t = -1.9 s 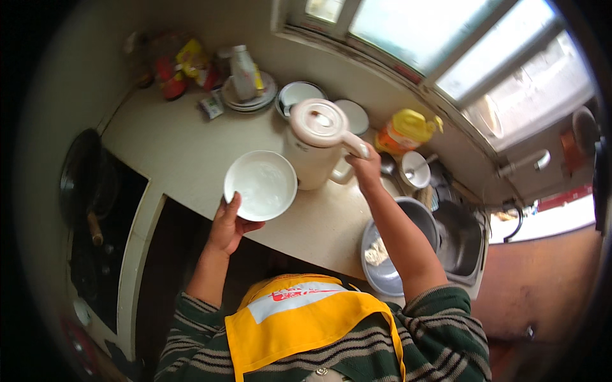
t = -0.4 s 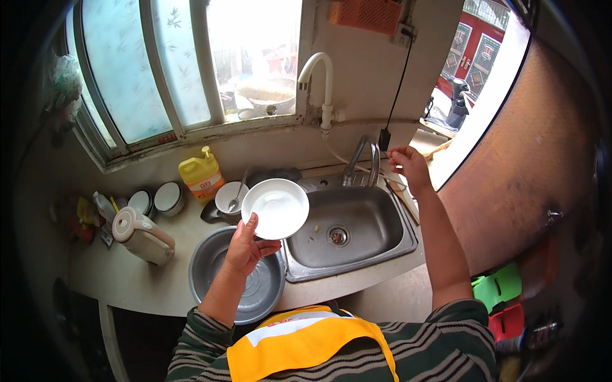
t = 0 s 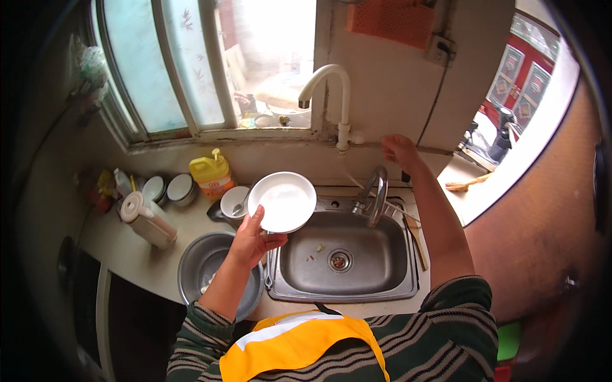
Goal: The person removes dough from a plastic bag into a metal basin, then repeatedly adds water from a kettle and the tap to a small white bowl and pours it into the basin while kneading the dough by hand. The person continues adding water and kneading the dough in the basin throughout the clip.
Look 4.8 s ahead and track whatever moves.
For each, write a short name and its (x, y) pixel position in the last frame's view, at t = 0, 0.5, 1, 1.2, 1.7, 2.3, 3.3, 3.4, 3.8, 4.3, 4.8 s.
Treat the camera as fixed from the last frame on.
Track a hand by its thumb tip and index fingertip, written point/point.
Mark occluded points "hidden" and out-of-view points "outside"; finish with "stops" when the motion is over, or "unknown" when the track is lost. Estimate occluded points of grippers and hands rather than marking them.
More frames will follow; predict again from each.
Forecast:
white bowl: (282, 202) (287, 181) (297, 167) (298, 167) (296, 170) (294, 173) (294, 179) stops
left hand: (260, 207)/(270, 208) (267, 187)/(274, 192) (281, 172)/(286, 176) (286, 176)/(288, 177) (285, 182)/(284, 180) (283, 181)/(285, 183) (285, 190)/(283, 190) (285, 190)/(282, 190) (285, 191)/(282, 191) (286, 197)/(282, 193) (286, 198)/(282, 194)
right hand: (384, 138)/(383, 140) (355, 134)/(352, 133) (353, 147)/(353, 135) stops

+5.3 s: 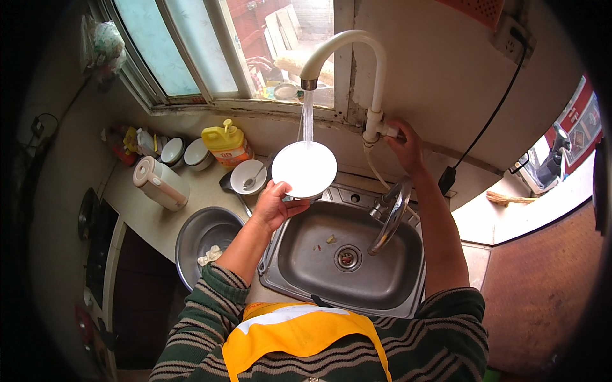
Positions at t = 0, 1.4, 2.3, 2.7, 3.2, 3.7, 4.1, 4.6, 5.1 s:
white bowl: (304, 170) (305, 224) (295, 253) (291, 254) (288, 246) (267, 244) (254, 241) (252, 238) (248, 235)
lump of dough: (209, 256) (209, 256) (209, 256) (209, 256) (220, 255) (220, 250) (214, 246) (220, 247) (208, 262)
left hand: (290, 188)/(289, 180) (288, 243)/(290, 226) (278, 268)/(279, 249) (275, 259)/(277, 253) (228, 272)/(226, 247) (222, 256)/(223, 246) (218, 251)/(214, 247) (219, 250)/(219, 242) (228, 254)/(230, 248)
right hand: (387, 138)/(389, 123) (343, 260)/(338, 253) (314, 266)/(318, 250) (306, 269)/(313, 252) (300, 261)/(309, 244) (278, 256)/(288, 239) (265, 251)/(278, 231) (262, 252)/(275, 224) (258, 253)/(269, 221)

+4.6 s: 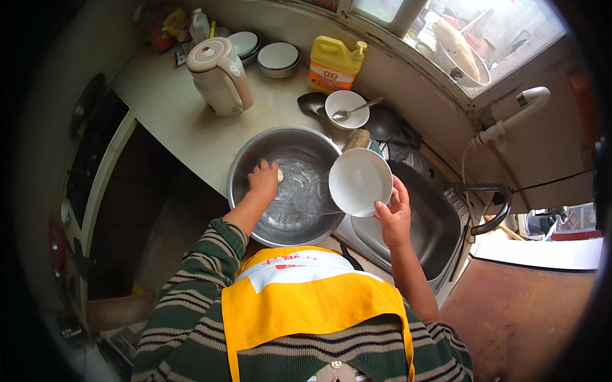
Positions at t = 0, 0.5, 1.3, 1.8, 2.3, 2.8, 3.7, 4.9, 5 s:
white bowl: (361, 182) (365, 180) (364, 177) (365, 176) (371, 182) (375, 187) (383, 190) (394, 192) (397, 192)
lump of dough: (277, 176) (255, 190) (270, 192) (280, 192) (277, 192) (276, 198) (281, 190) (280, 187) (276, 185)
left hand: (272, 178)/(273, 168) (281, 185)/(284, 178) (271, 178)/(271, 173) (283, 172)/(288, 179) (267, 175)/(279, 162) (278, 195)/(276, 167) (273, 178)/(272, 168) (269, 178)/(273, 172) (267, 179)/(269, 172)
right hand: (375, 203)/(391, 177) (375, 204)/(396, 173) (375, 201)/(396, 172) (376, 200)/(399, 170) (383, 208)/(402, 178) (388, 213)/(405, 185) (397, 213)/(411, 189) (408, 215)/(420, 194) (411, 215)/(422, 195)

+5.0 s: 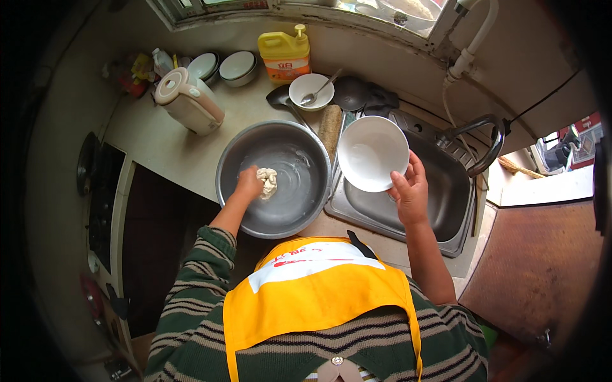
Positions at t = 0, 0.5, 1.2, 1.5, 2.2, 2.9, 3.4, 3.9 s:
white bowl: (373, 154) (380, 151) (367, 143) (344, 146) (248, 173) (167, 172) (157, 158) (154, 141)
beige electric kettle: (190, 101) (190, 101) (190, 101) (190, 101) (190, 101) (190, 101) (190, 101) (159, 106)
left hand: (258, 179)/(259, 173) (261, 174)/(259, 173) (276, 172)/(276, 169) (279, 171)/(294, 171) (215, 187)/(244, 176) (145, 188)/(170, 178) (137, 172)/(160, 165) (140, 151)/(158, 149)
right hand: (392, 172)/(403, 150) (401, 169)/(410, 150) (396, 153)/(390, 140) (374, 154)/(367, 140) (273, 175)/(271, 161) (236, 119)/(247, 108) (217, 107)/(222, 95) (194, 83)/(190, 77)

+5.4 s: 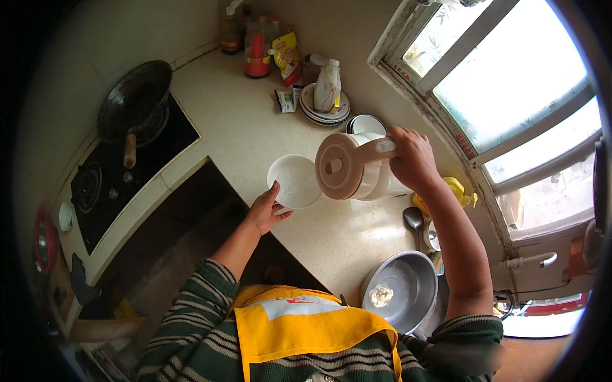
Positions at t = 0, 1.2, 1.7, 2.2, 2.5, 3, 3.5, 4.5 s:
white bowl: (294, 181) (285, 181) (293, 191) (358, 221) (424, 265) (472, 289) (490, 284) (504, 266)
left hand: (275, 182)/(285, 187) (262, 181)/(273, 184) (267, 187)/(285, 192) (341, 221)/(345, 218) (418, 270)/(412, 260) (475, 288)/(463, 281) (493, 285)/(482, 278) (506, 270)/(497, 263)
right hand: (397, 152)/(390, 142) (396, 172)/(399, 159) (383, 184)/(389, 176) (404, 214)/(412, 199) (469, 280)/(471, 272) (521, 310)/(522, 305) (519, 276)/(518, 272) (504, 262)/(511, 255)

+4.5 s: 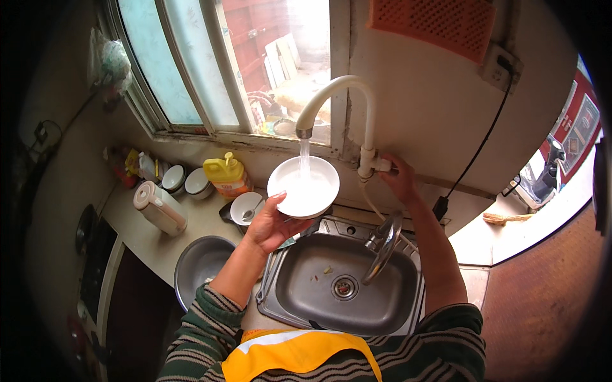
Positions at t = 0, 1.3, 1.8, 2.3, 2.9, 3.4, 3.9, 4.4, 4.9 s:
white bowl: (303, 187) (291, 207) (292, 209) (293, 210) (277, 224) (234, 249) (231, 274) (228, 280) (230, 271)
left hand: (281, 192)/(297, 191) (282, 221)/(285, 211) (284, 226)/(287, 213) (285, 229)/(289, 216) (267, 245)/(274, 230) (224, 270)/(232, 255) (222, 292)/(231, 278) (221, 292)/(223, 283) (201, 269)/(201, 263)
right hand: (381, 174)/(383, 157) (381, 173)/(384, 156) (381, 173)/(384, 155) (381, 170)/(384, 156) (409, 182)/(405, 185) (362, 298)/(357, 291) (241, 279)/(246, 267) (236, 285)/(240, 272) (237, 280)/(248, 261)

